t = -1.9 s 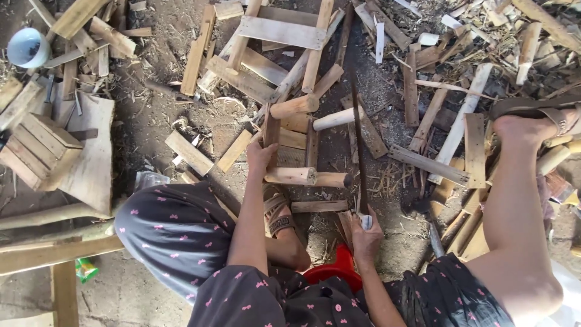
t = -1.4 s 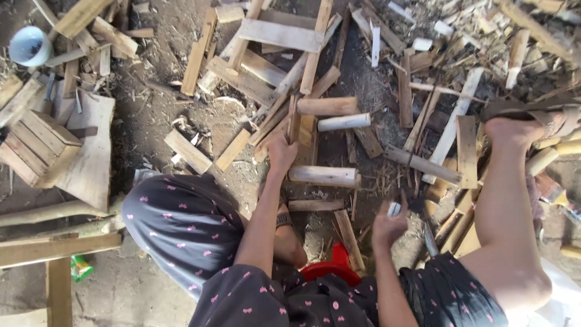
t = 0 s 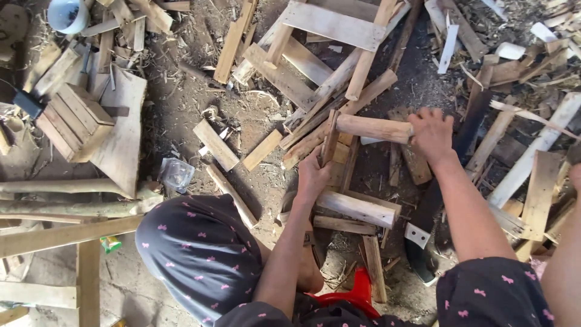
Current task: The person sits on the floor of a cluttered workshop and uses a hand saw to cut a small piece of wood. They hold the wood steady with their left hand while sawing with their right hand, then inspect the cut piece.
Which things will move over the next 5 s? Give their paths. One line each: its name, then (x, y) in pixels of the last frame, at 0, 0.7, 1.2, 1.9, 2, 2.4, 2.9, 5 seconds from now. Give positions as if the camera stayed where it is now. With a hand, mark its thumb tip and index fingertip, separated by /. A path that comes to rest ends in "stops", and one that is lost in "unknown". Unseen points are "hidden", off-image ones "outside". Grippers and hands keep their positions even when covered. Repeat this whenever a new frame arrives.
hand saw with dark blade: (445, 177) (445, 177) (445, 177) (445, 177) (445, 177) (445, 177) (435, 188) (467, 235)
small wooden stool with round legs: (350, 168) (359, 167) (365, 171) (310, 146) (318, 147) stops
short white wooden dowel: (381, 139) (393, 158) (449, 176) (425, 182) (418, 187) (417, 186) (424, 187) (385, 122)
left hand: (333, 165)/(328, 145) (341, 162)/(338, 143) (354, 172)/(350, 148) (305, 151)/(296, 133) (315, 156)/(305, 127) (364, 179)/(353, 151) (422, 204)/(431, 181) (396, 154)/(395, 110)
right hand: (415, 141)/(414, 125) (394, 170)/(402, 158) (440, 192)/(456, 189) (424, 202)/(439, 192) (419, 205)/(432, 193) (417, 205)/(432, 190) (406, 225)/(430, 229) outside

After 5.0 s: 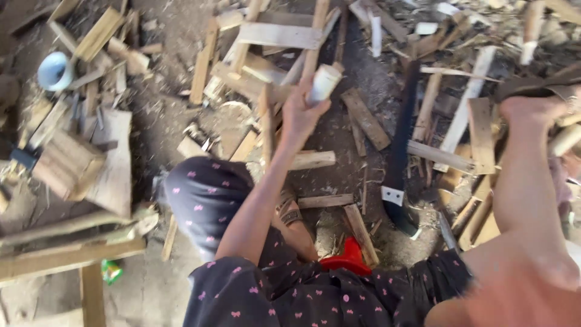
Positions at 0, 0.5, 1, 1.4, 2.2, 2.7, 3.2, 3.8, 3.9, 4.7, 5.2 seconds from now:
hand saw with dark blade: (399, 153) (412, 130) (411, 118) (419, 115) (398, 108) (393, 93) (394, 103) (386, 77) (384, 76) (385, 97) (383, 76)
short white wooden dowel: (321, 86) (354, 122) (357, 119) (357, 120) (355, 120) (354, 120) (354, 124) (343, 114) stops
left hand: (331, 103)/(318, 68) (363, 124)/(371, 114) (379, 113)/(369, 112) (376, 109)/(371, 111) (377, 107)/(370, 111) (373, 107)/(370, 112) (376, 106)/(369, 114) (363, 101)/(357, 103) stops
right hand: (525, 97)/(541, 88) (565, 85)/(553, 71) (564, 80)/(545, 76) (572, 68)/(546, 66) (568, 60)/(541, 67) (560, 60)/(532, 61) (555, 65)/(540, 59) (570, 54)/(537, 59) (566, 55)/(535, 59) (559, 60)/(533, 61) (562, 57)/(530, 60)

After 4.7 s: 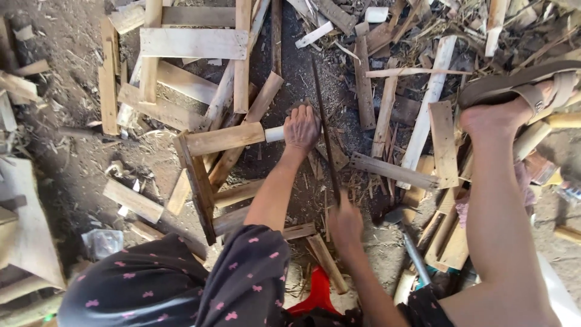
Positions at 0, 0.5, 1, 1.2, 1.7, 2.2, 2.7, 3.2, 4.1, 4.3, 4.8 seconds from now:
hand saw with dark blade: (330, 159) (326, 134) (331, 179) (324, 137) (329, 157) (335, 180) (333, 179) (331, 171) (328, 160) (329, 171) (337, 178)
right hand: (540, 83)/(509, 81) (544, 83)/(506, 82) (526, 84)/(504, 84) (529, 88)/(504, 80) (524, 86)/(504, 88) (538, 90)/(504, 87) (539, 88)/(506, 87) (534, 88)/(502, 86) (429, 149)/(422, 144) (340, 222)/(343, 216) (346, 234)/(351, 220)

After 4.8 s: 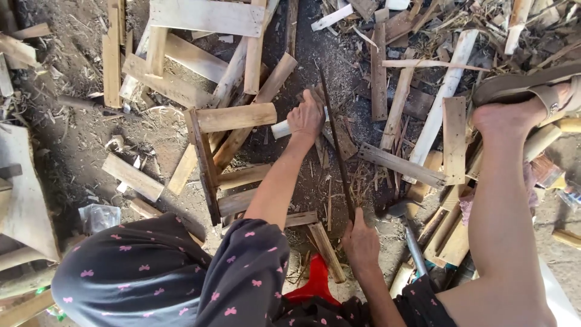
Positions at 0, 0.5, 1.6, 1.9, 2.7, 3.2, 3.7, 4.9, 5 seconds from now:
hand saw with dark blade: (341, 168) (340, 161) (347, 183) (360, 184) (341, 166) (341, 163) (339, 154) (338, 166) (339, 148)
short white wooden dowel: (300, 123) (296, 123) (336, 150) (314, 131) (301, 117) stops
left hand: (317, 103)/(308, 98) (316, 105)/(308, 102) (338, 129)/(344, 111) (321, 111)/(322, 112) (319, 94)/(314, 102) (322, 91)/(318, 101) stops
right hand: (347, 224)/(353, 211) (345, 211)/(348, 200) (332, 226)/(336, 225) (347, 232)/(362, 221) (341, 215)/(350, 204) (341, 217)/(350, 206) (337, 210)/(342, 197) (332, 220)/(339, 210) (334, 205)/(341, 199)

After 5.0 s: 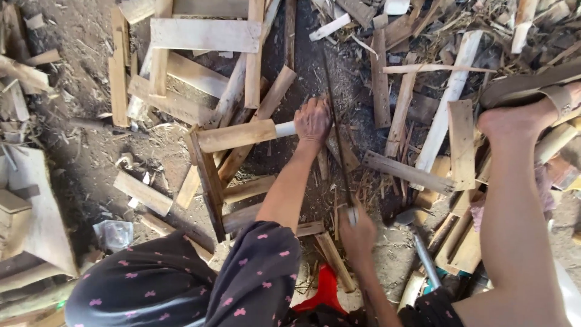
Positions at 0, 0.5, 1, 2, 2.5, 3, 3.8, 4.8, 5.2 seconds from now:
hand saw with dark blade: (341, 156) (338, 128) (340, 159) (344, 176) (346, 165) (341, 145) (356, 187) (361, 185) (361, 185)
short white wooden dowel: (302, 126) (302, 127) (302, 130) (303, 127) (303, 132) (302, 130) (344, 182) outside (374, 303)
left hand: (324, 101)/(321, 108) (325, 101)/(320, 110) (323, 103)/(322, 108) (325, 103)/(322, 110) (327, 104)/(323, 113) (324, 102)/(321, 110) (340, 137)/(363, 164) outside/(398, 308) (380, 291)/(384, 285)
right hand: (339, 214)/(346, 208) (340, 192)/(344, 183) (345, 210)/(349, 202) (342, 232)/(352, 222) (348, 216)/(355, 207) (339, 205)/(347, 206) (346, 236)/(371, 211) (398, 324)/outside (387, 306)/(355, 296)

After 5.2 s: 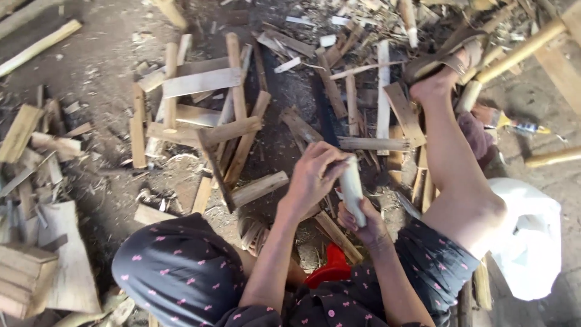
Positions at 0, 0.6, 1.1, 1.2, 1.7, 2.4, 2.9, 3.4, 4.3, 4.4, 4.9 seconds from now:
hand saw with dark blade: (327, 127) (327, 127) (327, 127) (327, 127) (334, 158) (336, 154) (337, 158) (335, 154) (326, 147) stops
short white wooden dowel: (352, 191) (350, 186) (346, 182) (344, 180) (304, 181) (336, 160) (322, 164) (292, 130) (287, 132) stops
left hand: (348, 167)/(348, 160) (331, 162)/(337, 161) (333, 159)/(333, 144) (342, 160)/(328, 145) (308, 160)/(297, 162) (334, 138)/(342, 129) (329, 150)/(320, 129) (306, 125)/(296, 110) (300, 116)/(295, 120) (300, 115)/(293, 117) (297, 106)/(294, 115)
right hand: (366, 198)/(343, 205) (352, 195)/(342, 184) (353, 189)/(338, 187) (352, 186)/(336, 189) (344, 202)/(355, 195) (347, 206)/(358, 196) (344, 203)/(358, 187) (339, 198)/(355, 177) (335, 184)/(339, 184) (335, 185)/(339, 186) (332, 188)/(338, 188)

